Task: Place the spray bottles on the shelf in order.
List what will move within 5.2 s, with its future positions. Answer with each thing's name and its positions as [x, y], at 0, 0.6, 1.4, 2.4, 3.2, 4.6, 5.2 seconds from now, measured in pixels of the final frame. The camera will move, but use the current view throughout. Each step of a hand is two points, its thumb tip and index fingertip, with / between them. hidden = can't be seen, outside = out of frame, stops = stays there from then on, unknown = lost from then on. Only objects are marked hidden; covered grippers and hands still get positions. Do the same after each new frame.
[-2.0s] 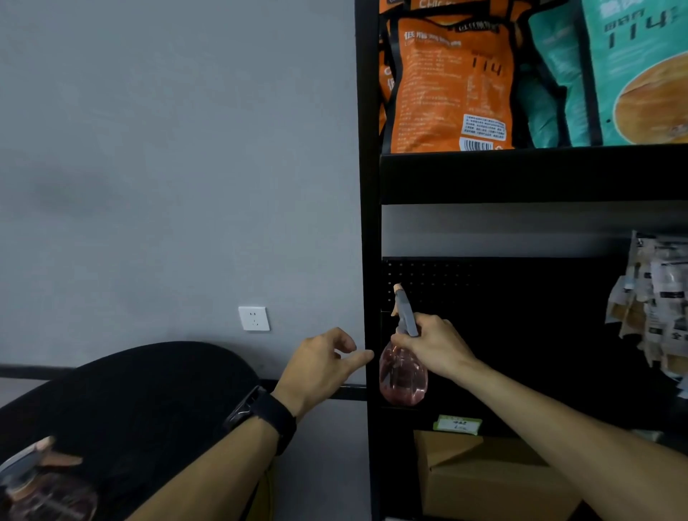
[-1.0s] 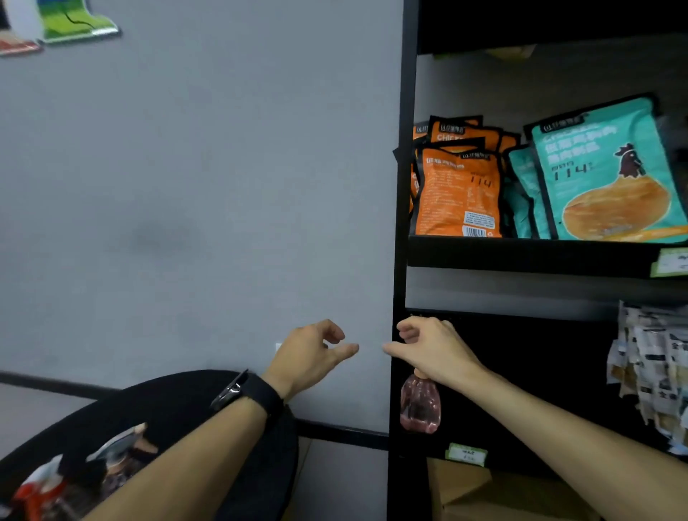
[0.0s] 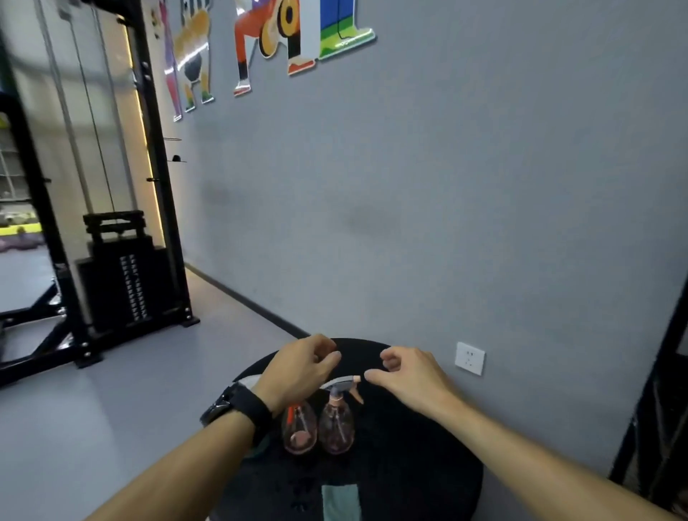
brownish-pink spray bottle with grey nozzle: [337, 423] [337, 423] [334, 417] [378, 400] [484, 409] outside outside
left hand: [338, 351]/[334, 346] [320, 399]/[318, 394] [319, 422]/[319, 418] [352, 392]/[351, 379] [454, 366]/[452, 347] outside outside
right hand: [364, 370]/[380, 351] [343, 409]/[356, 395] [327, 407]/[338, 396] [377, 368]/[383, 365] [481, 360]/[484, 359] outside outside

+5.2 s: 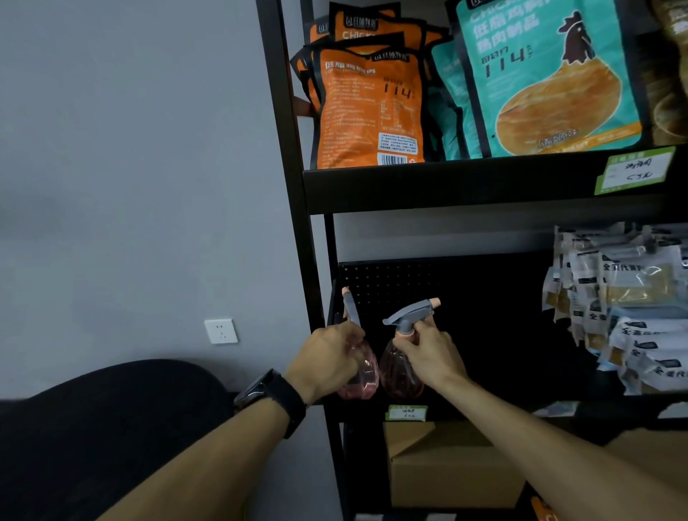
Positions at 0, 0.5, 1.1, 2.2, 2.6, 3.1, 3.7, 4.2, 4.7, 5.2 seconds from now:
brownish-pink spray bottle with grey nozzle: [401, 365] [401, 364] [404, 344] stops
left hand: [358, 344]/[363, 331] [353, 341]/[361, 331] [312, 354]/[315, 333] outside outside outside outside outside outside outside
right hand: [397, 335]/[403, 327] [397, 334]/[406, 337] [330, 352]/[343, 331] outside outside outside outside outside outside outside

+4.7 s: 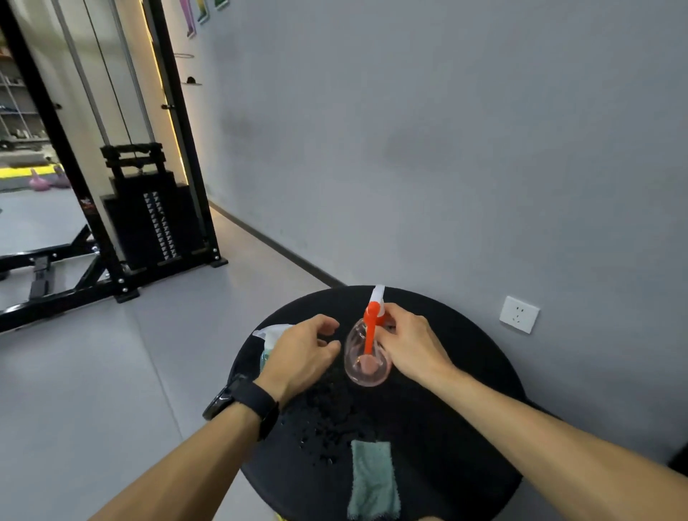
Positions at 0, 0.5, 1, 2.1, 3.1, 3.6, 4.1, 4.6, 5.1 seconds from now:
clear spray bottle with red and white nozzle: [368, 348] [475, 354] [613, 343] outside outside outside outside stops
left hand: [338, 338]/[338, 320] [446, 309]/[440, 283] [558, 267]/[547, 242] outside outside outside outside outside outside/[683, 294]
right hand: [368, 325]/[368, 310] [472, 307]/[466, 300] [607, 282]/[597, 277] outside outside outside outside outside outside

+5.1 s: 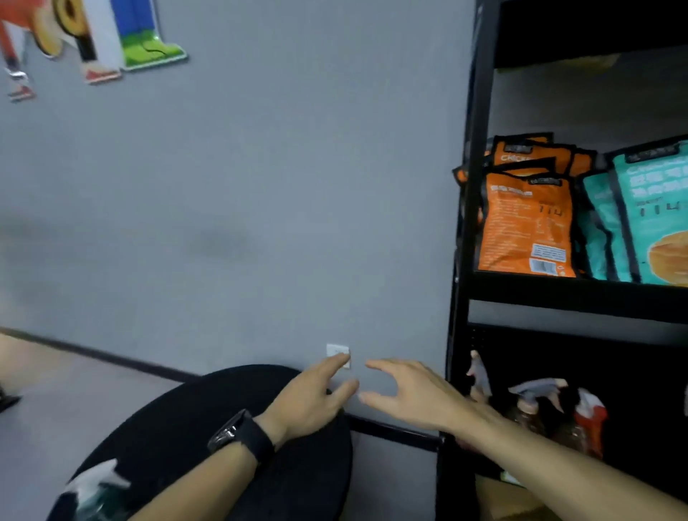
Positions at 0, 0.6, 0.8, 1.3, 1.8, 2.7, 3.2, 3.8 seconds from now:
green spray bottle with white nozzle: [101, 502] [101, 502] [101, 502] [101, 502] [101, 502] [79, 519] [76, 494] [112, 425]
left hand: [356, 380]/[347, 350] [164, 417]/[157, 388] [120, 433]/[117, 405] [43, 479]/[46, 450] [55, 494]/[54, 464] [53, 500]/[53, 470] [38, 498]/[37, 466] [86, 416]/[85, 382]
right hand: [357, 392]/[365, 356] [162, 451]/[176, 393] [116, 471]/[136, 409] [72, 502]/[84, 454] [75, 484]/[82, 447] [90, 478]/[87, 482] [94, 449]/[88, 456] [125, 370]/[124, 378]

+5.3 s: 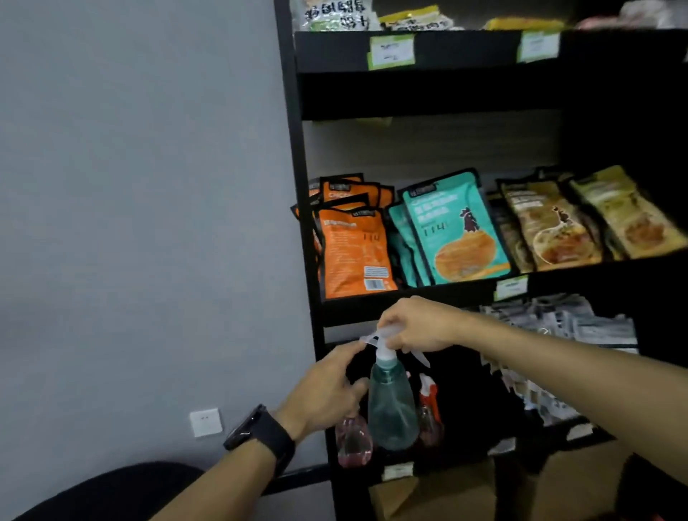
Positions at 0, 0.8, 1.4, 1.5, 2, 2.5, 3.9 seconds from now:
green spray bottle with white nozzle: [392, 402] [516, 355] [481, 355] [479, 356] [474, 359] [468, 342] [468, 342]
left hand: [367, 377]/[373, 339] [431, 364]/[429, 336] [417, 373]/[417, 351] [412, 373]/[411, 353] [403, 375]/[395, 355] [362, 389]/[352, 369] [358, 382]/[356, 366]
right hand: [387, 339]/[379, 338] [483, 344]/[479, 347] [467, 365]/[458, 365] [466, 367]/[457, 366] [465, 377]/[456, 373] [446, 347]/[429, 331] [387, 385]/[388, 386]

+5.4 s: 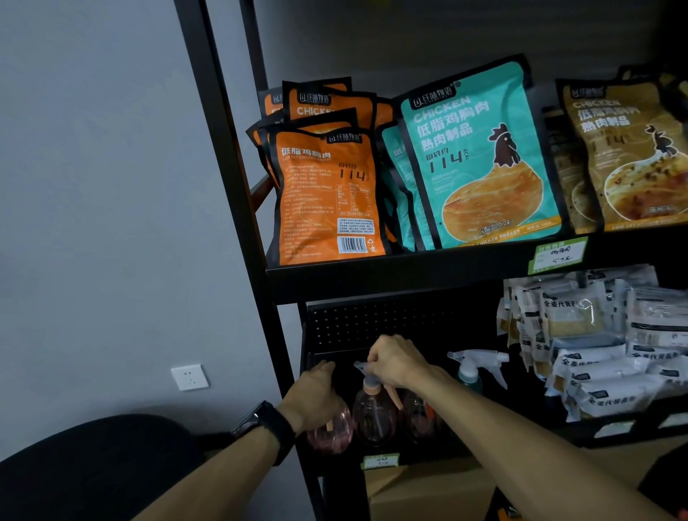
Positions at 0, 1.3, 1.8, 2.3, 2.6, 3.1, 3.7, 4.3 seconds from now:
green spray bottle with white nozzle: [470, 381] [470, 381] [470, 381] [470, 381] [470, 381] [470, 381] [470, 381] [495, 391]
left hand: [339, 390]/[339, 373] [335, 396]/[339, 364] [364, 394]/[362, 344] [377, 395]/[382, 367] [379, 394]/[380, 374] [380, 391]/[381, 368] [403, 403]/[396, 345] [439, 392]/[433, 353]
right hand: [361, 368]/[371, 375] [364, 375]/[372, 376] [386, 325]/[392, 341] [418, 371]/[427, 377] [424, 372]/[427, 377] [422, 377]/[421, 381] [426, 330]/[430, 335] [475, 359]/[470, 362]

